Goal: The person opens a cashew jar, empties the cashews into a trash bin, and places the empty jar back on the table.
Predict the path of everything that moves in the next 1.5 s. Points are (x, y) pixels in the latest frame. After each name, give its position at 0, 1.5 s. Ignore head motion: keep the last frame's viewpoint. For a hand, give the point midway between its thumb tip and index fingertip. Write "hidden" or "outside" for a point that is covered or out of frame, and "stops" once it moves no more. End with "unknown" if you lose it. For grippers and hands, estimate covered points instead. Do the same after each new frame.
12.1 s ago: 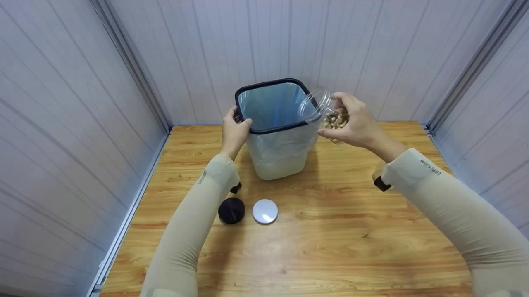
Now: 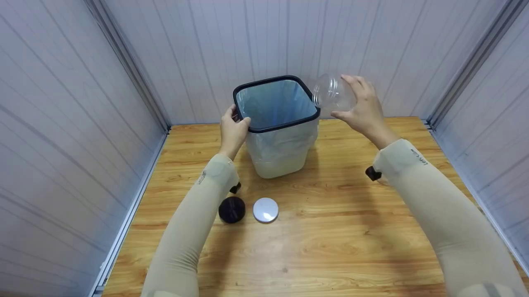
clear plastic jar: (333, 94) (343, 111)
right hand: (333, 93) (343, 111)

